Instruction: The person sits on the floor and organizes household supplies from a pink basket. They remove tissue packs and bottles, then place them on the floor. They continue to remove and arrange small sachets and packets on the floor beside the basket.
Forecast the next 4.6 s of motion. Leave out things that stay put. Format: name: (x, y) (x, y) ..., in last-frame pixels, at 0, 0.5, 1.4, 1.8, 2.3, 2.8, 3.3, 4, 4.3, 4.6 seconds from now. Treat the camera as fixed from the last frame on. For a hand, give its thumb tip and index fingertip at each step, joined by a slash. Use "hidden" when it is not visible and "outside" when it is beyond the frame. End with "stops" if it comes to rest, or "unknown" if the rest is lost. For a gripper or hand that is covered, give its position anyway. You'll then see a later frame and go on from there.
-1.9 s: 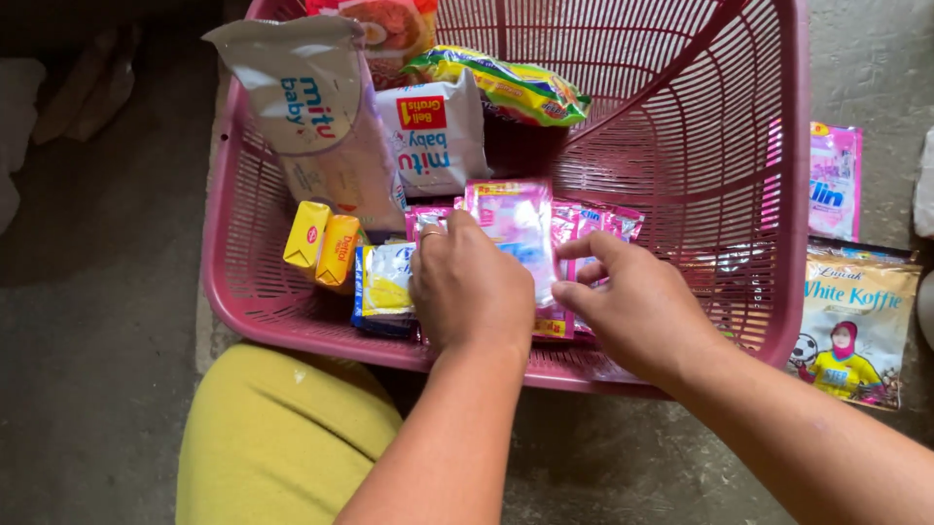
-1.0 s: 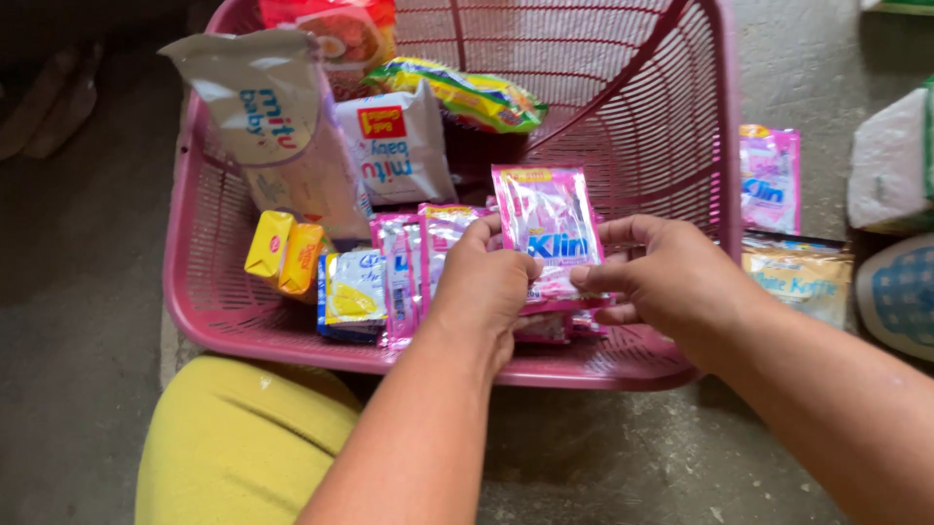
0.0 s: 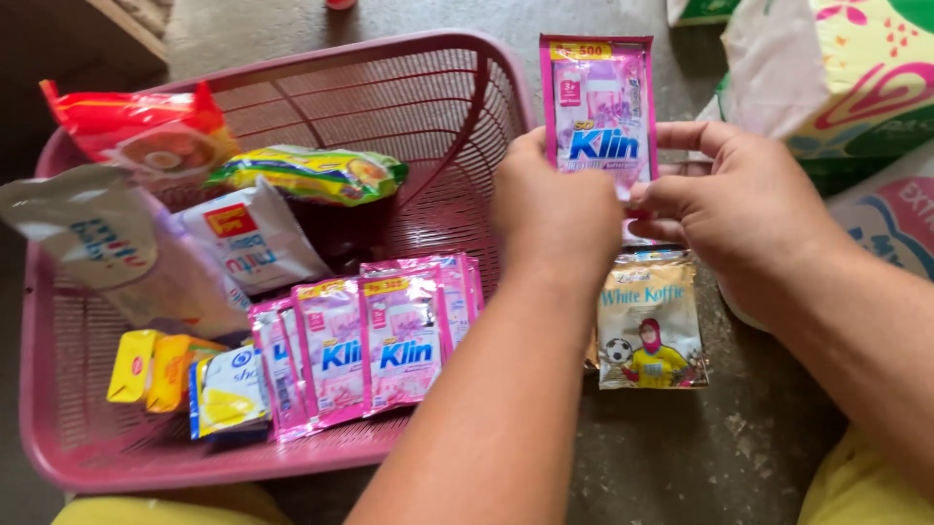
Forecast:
pink Klin detergent sachet: (600, 128) (624, 154) (579, 220) stops
pink Klin detergent sachet: (404, 338) (404, 338) (404, 338) (404, 338) (386, 348) (386, 358) (399, 312) (588, 149) (635, 147) (639, 147)
left hand: (596, 179)/(573, 138) (660, 181)/(596, 169) (599, 153)/(573, 90) (350, 303)/(332, 271) (352, 367)/(335, 360) (352, 361)/(347, 348) (372, 335)/(378, 307) (544, 173)/(547, 140) (603, 151)/(607, 142) (623, 154)/(607, 164)
right hand: (636, 187)/(637, 149) (646, 214)/(665, 171) (584, 161)/(605, 110) (427, 316)/(424, 276) (404, 384)/(404, 335) (414, 375)/(438, 320) (440, 316)/(448, 285) (620, 179)/(628, 132) (661, 170)/(655, 154) (655, 160)/(665, 144)

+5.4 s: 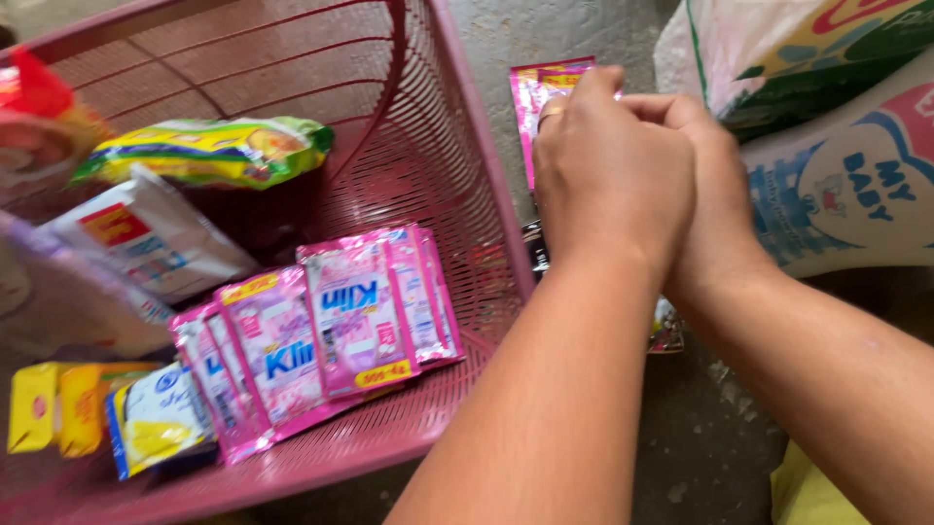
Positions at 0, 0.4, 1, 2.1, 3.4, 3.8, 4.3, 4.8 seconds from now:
pink Klin detergent sachet: (358, 314) (358, 314) (403, 325) (398, 303) (627, 112) (630, 124) (613, 150) (613, 150)
left hand: (623, 117)/(605, 83) (392, 250)/(371, 206) (335, 356)/(316, 326) (328, 329)/(326, 283) (622, 126)/(607, 105) (640, 129)/(612, 147) (593, 106)/(582, 58) (327, 311)/(300, 289)
right hand: (623, 136)/(615, 119) (485, 216)/(466, 171) (388, 390)/(396, 355) (381, 364)/(404, 291) (667, 168)/(680, 117) (642, 165)/(681, 110) (608, 131)/(648, 61) (361, 311)/(352, 249)

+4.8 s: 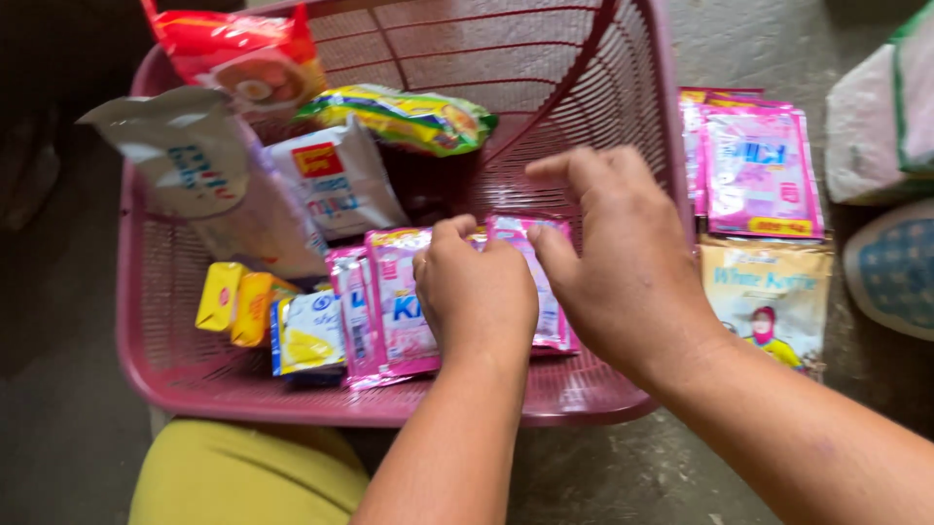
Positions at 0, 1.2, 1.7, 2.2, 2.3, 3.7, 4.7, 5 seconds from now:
pink Klin detergent sachet: (540, 284) (531, 276) (548, 260) (571, 203) (589, 183) (817, 111) (680, 194) (680, 194)
left hand: (490, 239)/(465, 220) (491, 262)/(501, 273) (522, 276)/(535, 277) (551, 237)/(553, 223) (566, 220)/(567, 202) (760, 135)/(753, 133) (808, 125)/(777, 108) (581, 162)/(558, 115)
right hand: (542, 233)/(546, 181) (513, 298)/(548, 281) (544, 266)/(558, 248) (594, 214)/(594, 195) (611, 189)/(608, 171) (814, 169)/(812, 120) (812, 124)/(809, 91) (648, 142)/(634, 100)

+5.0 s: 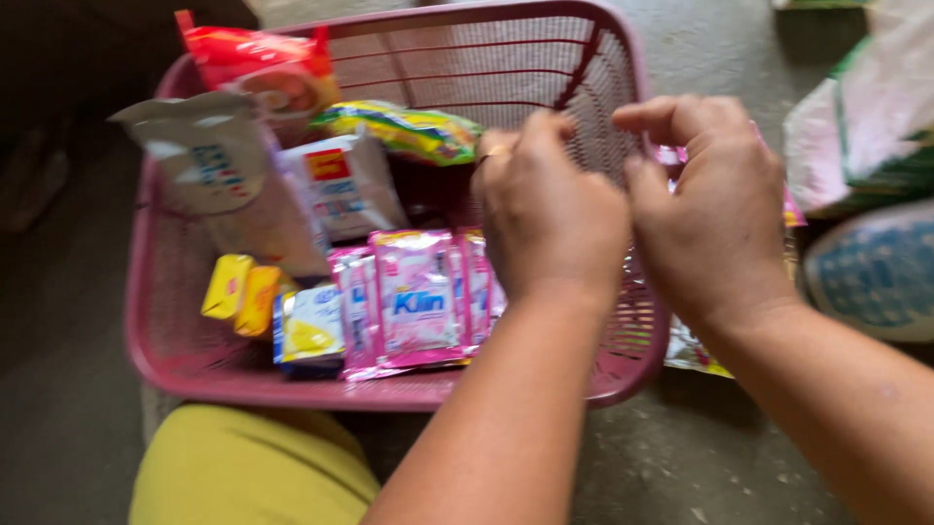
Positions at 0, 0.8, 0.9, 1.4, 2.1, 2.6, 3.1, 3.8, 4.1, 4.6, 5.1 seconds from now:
pink Klin detergent sachet: (535, 272) (524, 283) (526, 285) (522, 288) (521, 280) (607, 184) (750, 164) (767, 99) (776, 135) (767, 158) (768, 145)
left hand: (582, 174)/(562, 132) (478, 308)/(464, 276) (478, 306)/(466, 275) (493, 314)/(479, 298) (488, 301)/(480, 287) (579, 208)/(571, 195) (718, 177)/(715, 152) (830, 113)/(819, 141) (784, 165)/(775, 150) (756, 161)/(741, 169) (797, 171)/(777, 181)
right hand: (640, 158)/(628, 121) (499, 346)/(508, 301) (495, 352)/(510, 305) (511, 328)/(515, 311) (529, 310)/(538, 274) (632, 209)/(633, 167) (785, 182)/(780, 159) (851, 103)/(766, 121) (793, 144)/(744, 152) (791, 173)/(789, 163) (786, 177)/(820, 166)

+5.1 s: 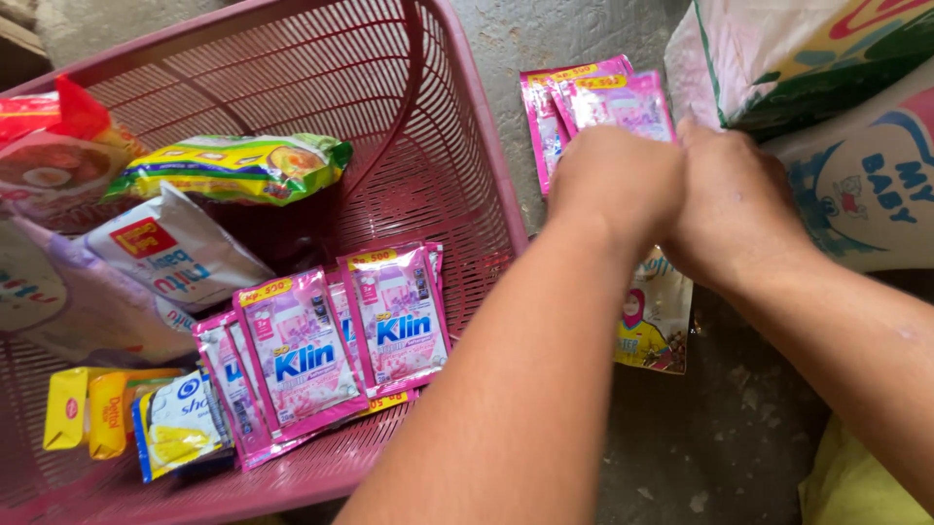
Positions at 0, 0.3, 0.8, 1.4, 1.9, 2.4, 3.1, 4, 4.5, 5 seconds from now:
pink Klin detergent sachet: (622, 117) (630, 135) (630, 135) (630, 135) (630, 135) (630, 135) (630, 135) (630, 135) hidden hidden
pink Klin detergent sachet: (395, 316) (395, 316) (395, 316) (406, 310) (411, 317) (408, 316) (394, 246) (589, 122) (614, 145) (622, 128)
left hand: (648, 156)/(635, 165) (505, 139)/(511, 89) (277, 375)/(274, 353) (336, 364)/(343, 363) (337, 401)/(327, 369) (364, 417)/(343, 374) (305, 333)/(301, 286) (575, 146)/(566, 106) (614, 178)/(595, 169) (659, 186)/(624, 182)
right hand: (638, 166)/(672, 140) (597, 186)/(627, 102) (377, 356)/(365, 312) (363, 418)/(385, 341) (386, 412)/(415, 335) (392, 401)/(407, 345) (369, 355)/(386, 275) (661, 180)/(667, 122) (686, 197)/(687, 151) (676, 202)/(678, 158)

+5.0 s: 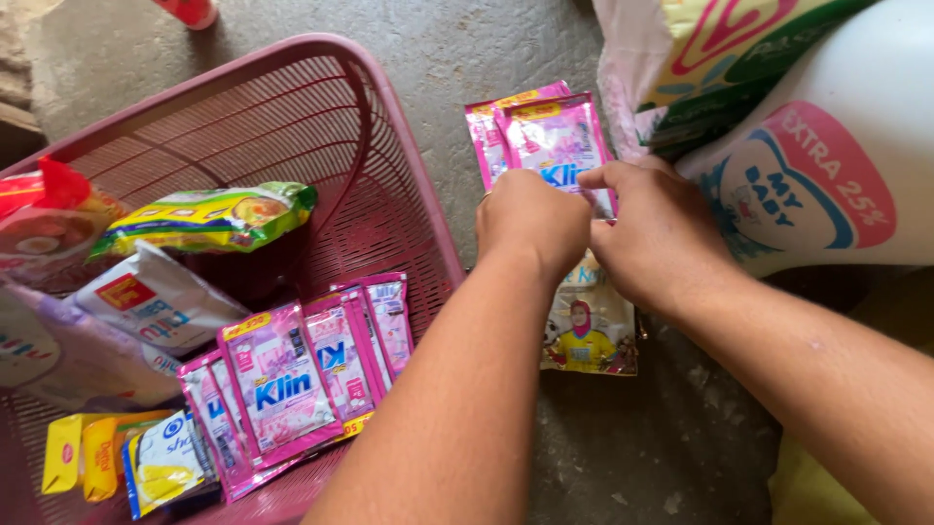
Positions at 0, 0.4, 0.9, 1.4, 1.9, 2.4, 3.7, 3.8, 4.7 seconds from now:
pink Klin detergent sachet: (277, 382) (277, 382) (277, 382) (281, 360) (317, 396) (325, 388) (565, 161) (561, 163) (550, 154)
left hand: (572, 206)/(548, 204) (395, 205)/(396, 170) (257, 395)/(249, 374) (236, 433)/(226, 404) (217, 455)/(203, 433) (234, 466)/(233, 417) (534, 198)/(529, 201) (534, 196)/(526, 200) (545, 218)/(543, 212)
right hand: (590, 218)/(589, 179) (466, 230)/(460, 174) (314, 392)/(300, 341) (307, 444)/(314, 394) (291, 462)/(305, 405) (310, 441)/(316, 415) (601, 204)/(584, 175) (596, 207)/(576, 172) (531, 216)/(568, 162)

